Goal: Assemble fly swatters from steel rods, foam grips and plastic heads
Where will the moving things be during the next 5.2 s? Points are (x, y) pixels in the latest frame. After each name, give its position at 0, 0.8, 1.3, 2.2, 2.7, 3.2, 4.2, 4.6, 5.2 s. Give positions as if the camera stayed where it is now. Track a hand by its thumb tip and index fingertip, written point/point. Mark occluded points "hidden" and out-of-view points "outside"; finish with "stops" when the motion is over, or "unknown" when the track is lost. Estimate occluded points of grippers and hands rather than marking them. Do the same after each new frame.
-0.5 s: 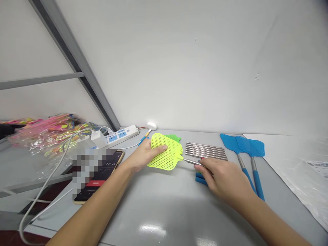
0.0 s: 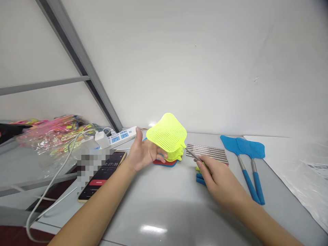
yellow fly swatter: (187, 150) (181, 164) (182, 167) (182, 170) (162, 160) (174, 157) (182, 171) (205, 176) (195, 157)
left hand: (143, 130)/(169, 136) (178, 151)/(185, 164) (181, 153)/(185, 165) (183, 156)/(188, 174) (144, 126)/(149, 138) (188, 165)/(188, 180) (156, 137)/(157, 150) (163, 137)/(162, 153) (164, 138)/(170, 150)
right hand: (197, 165)/(198, 171) (188, 168)/(181, 183) (183, 169)/(181, 188) (182, 173)/(184, 194) (178, 182)/(184, 204) (183, 176)/(190, 198) unknown

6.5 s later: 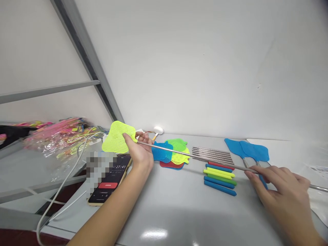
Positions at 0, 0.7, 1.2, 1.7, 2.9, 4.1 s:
yellow fly swatter: (210, 161) (226, 169) (223, 177) (216, 172) (190, 165) (172, 162)
left hand: (122, 132)/(141, 135) (159, 144)/(172, 147) (176, 156)/(194, 159) (160, 147)/(176, 145) (137, 136)/(145, 130) (161, 147)/(167, 137)
right hand: (248, 173)/(250, 171) (237, 176)/(240, 175) (218, 178)/(222, 179) (194, 164)/(203, 172) (282, 193)/(271, 187) (210, 181)/(215, 159)

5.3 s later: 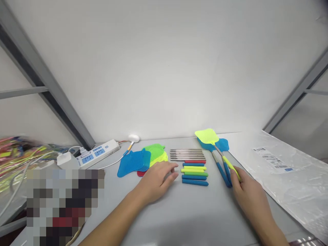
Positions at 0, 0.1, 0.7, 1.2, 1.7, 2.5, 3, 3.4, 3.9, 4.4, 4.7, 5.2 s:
yellow fly swatter: (218, 151) (224, 153) (222, 154) (219, 154) (218, 158) stops
telescopic steel rod: (186, 149) (186, 149) (186, 149) (186, 149) (186, 149) (188, 150) (183, 141) (203, 149) (206, 164) (205, 167) (216, 163) (213, 159)
blue foam grip: (195, 182) (195, 182) (195, 182) (195, 182) (195, 182) (197, 189) (197, 186) (196, 188) (171, 179) (178, 182) (179, 176) (181, 176)
left hand: (175, 173)/(180, 167) (172, 169)/(177, 166) (169, 165)/(173, 166) (167, 162)/(170, 167) (168, 166)/(167, 171) (193, 200)/(187, 192) (190, 199)/(183, 192) (189, 199)/(186, 190) (175, 170)/(173, 171) (186, 184)/(184, 183) (182, 178)/(179, 185) (182, 179)/(181, 183)
right hand: (231, 171)/(228, 170) (237, 171)/(234, 172) (227, 167)/(227, 161) (225, 169)/(224, 164) (197, 179)/(197, 183) (177, 148)/(178, 150) (177, 140)/(177, 141) (200, 143)/(200, 143) (210, 149)/(207, 160) (216, 151)/(213, 165) (229, 150)/(226, 163) (231, 143)/(227, 156)

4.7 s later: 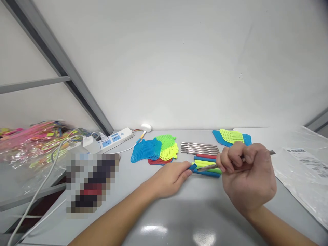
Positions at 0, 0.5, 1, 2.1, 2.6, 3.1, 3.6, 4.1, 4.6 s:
telescopic steel rod: (235, 162) (231, 157) (205, 154) (189, 162) (188, 164) (191, 166) (190, 166) (189, 170) (183, 173)
blue foam grip: (189, 169) (191, 170) (184, 166) (190, 175) (189, 178) (190, 180) (189, 184) hidden hidden
blue plastic swatter head: (143, 151) (143, 151) (143, 151) (143, 151) (143, 151) (143, 151) (150, 152) (149, 165) (146, 177)
blue plastic swatter head: (155, 149) (155, 149) (155, 149) (155, 149) (155, 149) (155, 149) (156, 152) (160, 165) (161, 174)
left hand: (191, 172)/(188, 178) (192, 173)/(190, 176) (187, 167)/(187, 170) (196, 186)/(191, 184) (192, 192)/(180, 185) (193, 194)/(179, 186) (156, 144)/(154, 146) (158, 149)/(154, 153) (160, 160)/(149, 158)
right hand: (257, 149)/(249, 165) (260, 140)/(251, 155) (215, 143)/(207, 152) (183, 159)/(186, 169) (183, 163)/(186, 173) (186, 165)/(188, 177) (184, 174)/(181, 179) (183, 177)/(180, 181) (179, 179)/(180, 186)

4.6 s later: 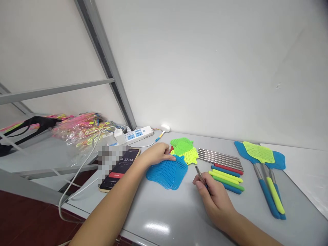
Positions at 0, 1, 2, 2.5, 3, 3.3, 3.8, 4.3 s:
telescopic steel rod: (201, 177) (203, 178) (216, 161) (197, 170) (196, 172) (195, 173) (196, 172) (200, 171)
blue foam grip: hidden (211, 189) (217, 178) hidden hidden hidden hidden (223, 217)
blue plastic swatter head: (161, 173) (170, 196) (192, 148) (176, 135) (178, 136) (178, 136) (179, 136) (183, 136)
left hand: (177, 160)/(167, 156) (198, 179)/(192, 171) (202, 160)/(202, 165) (187, 144)/(182, 152) (188, 147)/(182, 153) (189, 150)/(182, 154) (190, 152)/(188, 149) (194, 154)/(192, 159)
right hand: (197, 182)/(196, 189) (195, 184)/(194, 181) (203, 167)/(204, 172) (194, 175)/(191, 186) (194, 178)/(191, 189) (193, 178)/(191, 190) (194, 177)/(193, 188) (199, 175)/(205, 194)

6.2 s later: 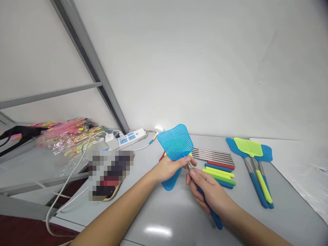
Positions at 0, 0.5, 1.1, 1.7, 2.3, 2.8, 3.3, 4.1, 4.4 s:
telescopic steel rod: (191, 169) (190, 168) (175, 159) (189, 166) (178, 162) (202, 175) (209, 167) (200, 161) (198, 152)
blue foam grip: (210, 208) (213, 208) (212, 208) (218, 223) (255, 244) outside outside outside (301, 226)
blue plastic swatter head: (176, 142) (174, 141) (148, 125) (159, 117) (123, 113) (112, 108) (102, 101) (104, 94) (132, 95)
left hand: (190, 158)/(195, 164) (186, 154)/(195, 167) (161, 132)/(164, 140) (186, 151)/(192, 165) (149, 127)/(155, 139) (135, 118)/(141, 128) (181, 143)/(195, 153) (172, 136)/(185, 148) (192, 141)/(199, 148)
right hand: (191, 169)/(187, 183) (193, 168)/(195, 185) (187, 174)/(193, 193) (192, 169)/(190, 185) (201, 186)/(207, 202) (283, 245)/outside (311, 233)/(306, 234) outside (313, 236)/(301, 222)

